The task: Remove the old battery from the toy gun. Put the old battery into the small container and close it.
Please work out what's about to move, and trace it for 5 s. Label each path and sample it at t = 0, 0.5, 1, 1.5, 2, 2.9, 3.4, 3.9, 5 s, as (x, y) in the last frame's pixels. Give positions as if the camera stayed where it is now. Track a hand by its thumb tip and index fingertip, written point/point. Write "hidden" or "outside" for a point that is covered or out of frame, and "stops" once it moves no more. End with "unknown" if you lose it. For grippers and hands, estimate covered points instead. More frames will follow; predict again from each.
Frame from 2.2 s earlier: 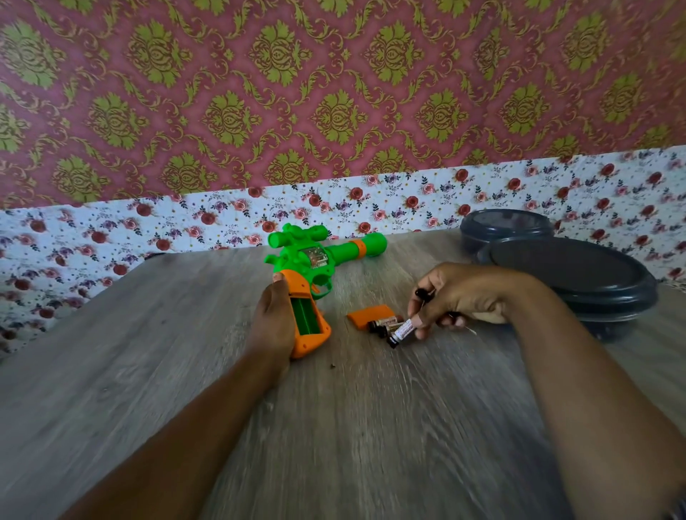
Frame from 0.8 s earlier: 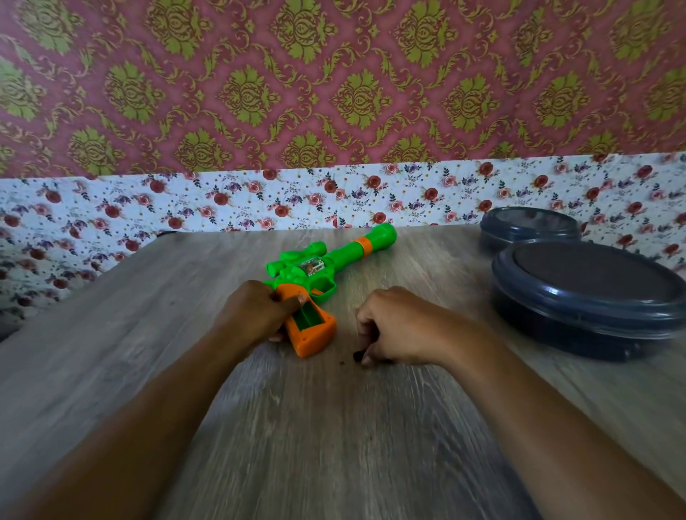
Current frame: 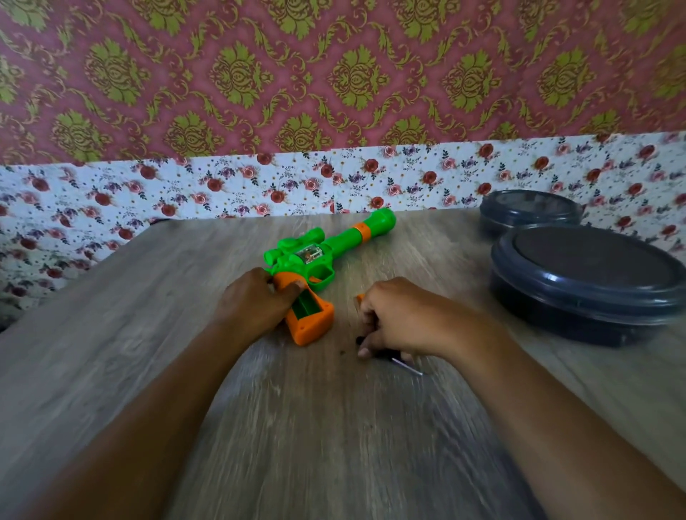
small round plastic container: (525, 221) (525, 221) (525, 221) (537, 225) (520, 232) (465, 268) (471, 265) (447, 260) (445, 264)
small round grey lid: (531, 205) (531, 205) (531, 205) (538, 204) (522, 210) (468, 240) (466, 237) (447, 235) (445, 237)
left hand: (302, 275)/(277, 287) (296, 258)/(296, 244) (457, 233)/(446, 220) (524, 237)/(527, 195) (506, 247)/(508, 211) (431, 265)/(418, 225) (404, 264)/(391, 217) (412, 274)/(397, 221) (398, 280)/(380, 213)
right hand: (357, 351)/(374, 335) (435, 288)/(445, 260) (574, 283)/(557, 252) (557, 273)/(556, 240) (561, 278)/(556, 247) (473, 284)/(479, 247) (414, 265)/(439, 222) (408, 271)/(418, 228) (402, 269)/(411, 242)

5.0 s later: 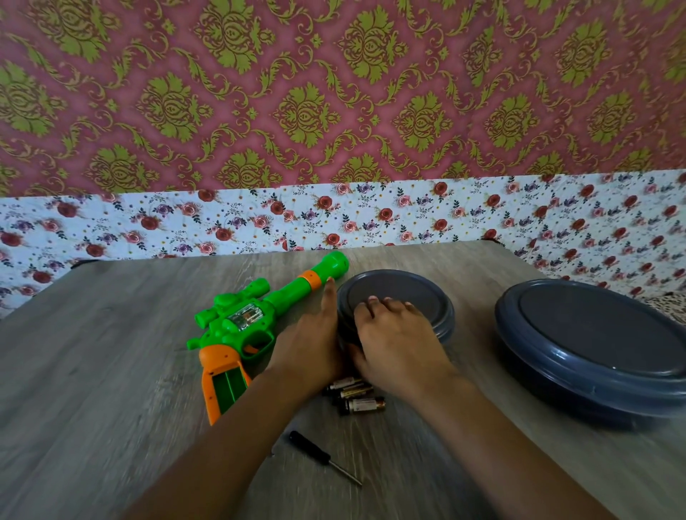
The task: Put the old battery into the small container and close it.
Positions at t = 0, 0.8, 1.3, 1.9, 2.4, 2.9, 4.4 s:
white and copper battery: (363, 405) (363, 405) (363, 405) (363, 405) (363, 405) (363, 405) (403, 316)
gold and black battery: (355, 392) (355, 392) (355, 392) (355, 392) (355, 392) hidden (391, 309)
white and black battery: (343, 383) (343, 383) (343, 383) (343, 383) (343, 383) (344, 383) (357, 316)
small round grey lid: (396, 298) (394, 298) (395, 292) (429, 280) (423, 287) (438, 288) (438, 288)
left hand: (347, 344)/(327, 270) (349, 345)/(309, 272) (375, 352)/(307, 272) (374, 355)/(318, 273) (361, 343)/(344, 290) (335, 384)/(337, 368) (349, 329)/(347, 310)
right hand: (349, 337)/(360, 303) (359, 355)/(374, 330) (355, 319)/(366, 309) (413, 307)/(420, 275) (410, 300)/(421, 271) (360, 379)/(360, 375) (399, 318)/(398, 318)

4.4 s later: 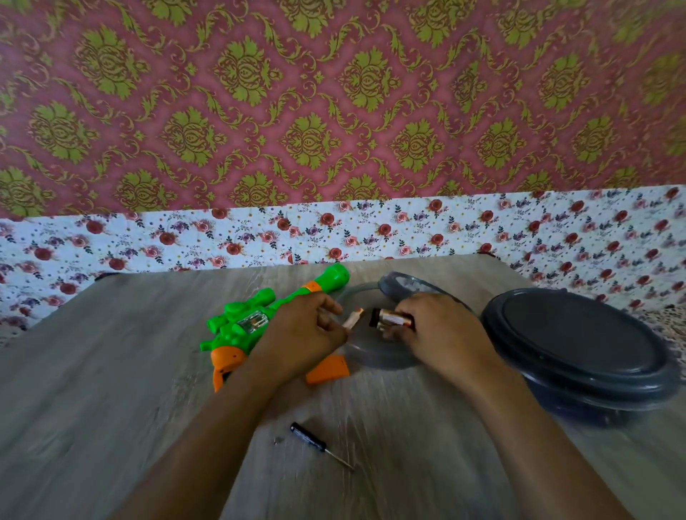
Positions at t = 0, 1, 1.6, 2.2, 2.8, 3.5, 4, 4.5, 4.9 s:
white and black battery: (353, 319) (373, 329) hidden hidden hidden hidden hidden hidden hidden
small round grey lid: (420, 289) (420, 289) (420, 289) (411, 296) (381, 305) stops
left hand: (345, 330)/(344, 314) (373, 321)/(366, 324) (364, 309)/(352, 294) (381, 334)/(368, 296) (371, 359)/(357, 281) (358, 356)/(364, 292) (354, 352)/(363, 293) (356, 342)/(369, 292) (355, 355)/(369, 297)
right hand: (390, 320)/(389, 321) (392, 323)/(401, 327) (401, 299)/(399, 298) (420, 316)/(419, 285) (381, 336)/(374, 310) (382, 363)/(387, 291) (381, 356)/(383, 293) (384, 312)/(400, 291) (385, 295)/(397, 280)

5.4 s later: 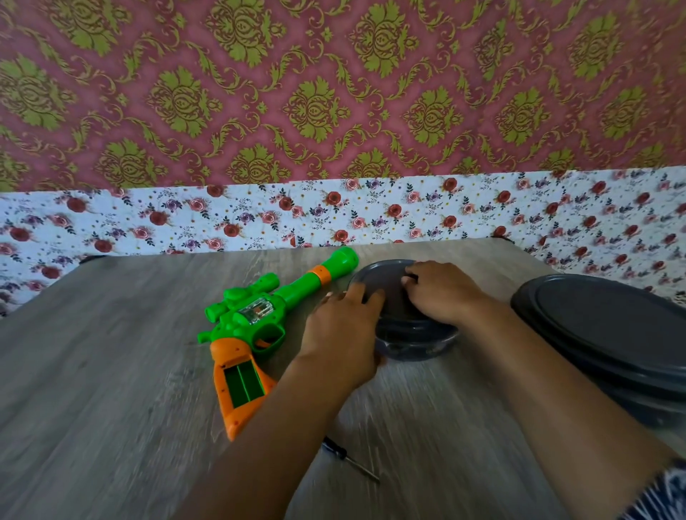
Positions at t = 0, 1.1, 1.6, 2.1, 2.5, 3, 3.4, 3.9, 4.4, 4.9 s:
small round plastic container: (409, 333) (415, 335) (414, 338) (415, 336) (413, 337) (416, 335) (417, 337) (433, 325) (465, 275) (468, 268)
small round grey lid: (399, 293) (407, 294) (406, 295) (403, 300) (402, 303) (405, 298) (413, 293) (431, 283) (463, 244) (469, 239)
left hand: (387, 345)/(388, 279) (404, 333)/(373, 285) (403, 334)/(371, 282) (402, 335)/(369, 281) (402, 336)/(370, 279) (402, 335)/(369, 285) (402, 318)/(382, 276) (418, 325)/(416, 292) (456, 290)/(452, 262) (463, 288)/(449, 244)
right hand: (403, 276)/(405, 275) (415, 253)/(427, 272) (413, 253)/(426, 271) (361, 262)/(364, 254) (361, 263)/(364, 254) (369, 260)/(370, 250) (434, 320)/(433, 317) (470, 329)/(449, 309) (511, 281)/(484, 265) (506, 275)/(488, 258)

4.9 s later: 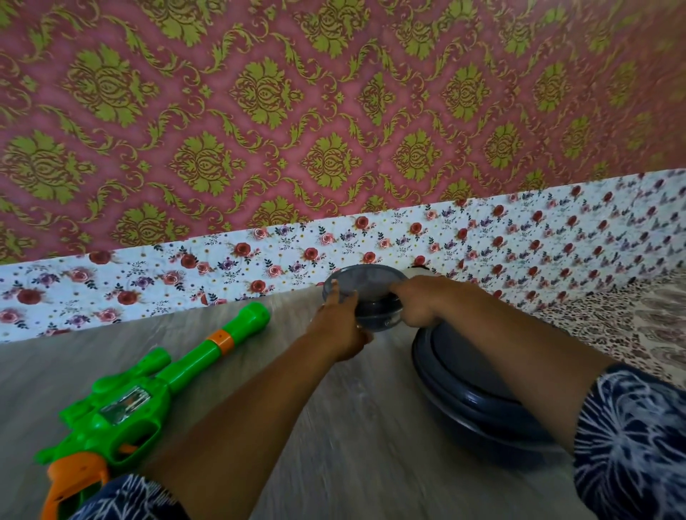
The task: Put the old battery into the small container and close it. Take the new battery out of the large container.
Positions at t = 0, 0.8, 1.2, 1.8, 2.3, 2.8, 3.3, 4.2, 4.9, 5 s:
large round plastic container: (498, 413) (445, 449) (418, 458) (417, 464) (420, 454) (420, 460) (422, 439) (423, 447) (418, 441) (419, 440)
large round grey lid: (488, 367) (443, 386) (415, 395) (420, 398) (424, 392) (425, 395) (438, 370) (455, 371) stops
left hand: (372, 333)/(356, 287) (437, 508)/(335, 396) (421, 496)/(328, 400) (406, 485)/(292, 396) (421, 496)/(314, 393) (438, 513)/(321, 393) (441, 513)/(320, 391) outside/(346, 387) outside/(366, 417) outside/(367, 415)
right hand: (408, 315)/(394, 297) (335, 392)/(378, 339) (332, 440)/(363, 361) (366, 461)/(410, 423) (383, 469)/(420, 422) (387, 460)/(412, 413) (464, 413)/(457, 363) (430, 433)/(431, 442) (424, 463)/(429, 457) (421, 482)/(426, 458)

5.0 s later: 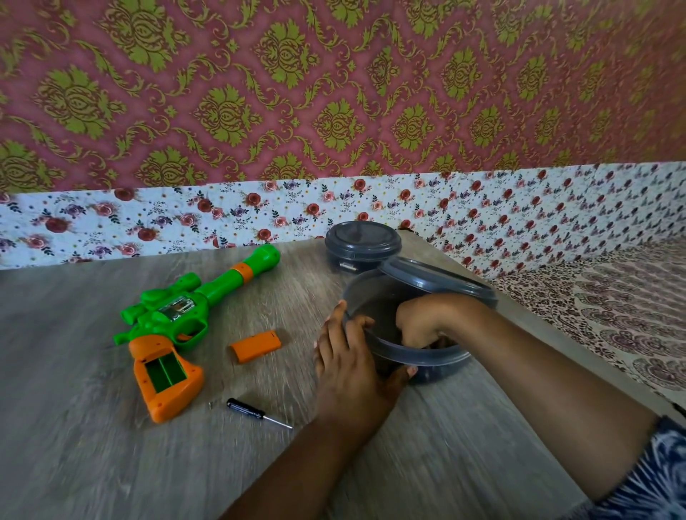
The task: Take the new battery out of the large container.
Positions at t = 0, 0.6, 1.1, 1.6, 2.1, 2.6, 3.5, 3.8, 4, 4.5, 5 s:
pair of blue batteries: hidden hidden hidden (381, 321) (416, 290) (452, 288) (326, 316) (306, 360) (305, 373) (308, 375) (313, 363)
single blue battery: hidden hidden hidden hidden hidden hidden (281, 317) (281, 359) (288, 368) (294, 374) (298, 365)
left hand: (413, 369)/(371, 317) (415, 368)/(370, 316) (414, 369)/(371, 313) (414, 367)/(366, 309) (388, 330)/(379, 299) (407, 350)/(411, 345) (291, 323)/(282, 341) (289, 363)/(270, 362) (299, 360)/(279, 360) (297, 387)/(291, 367) (307, 377)/(296, 360)
right hand: (407, 359)/(410, 350) (393, 347)/(387, 344) (391, 338)/(383, 338) (387, 329)/(384, 332) (409, 294)/(411, 274) (446, 295)/(447, 280) (321, 327)/(325, 326) (310, 354)/(312, 346) (322, 351)/(315, 351) (330, 386)/(305, 378) (320, 371)/(291, 361)

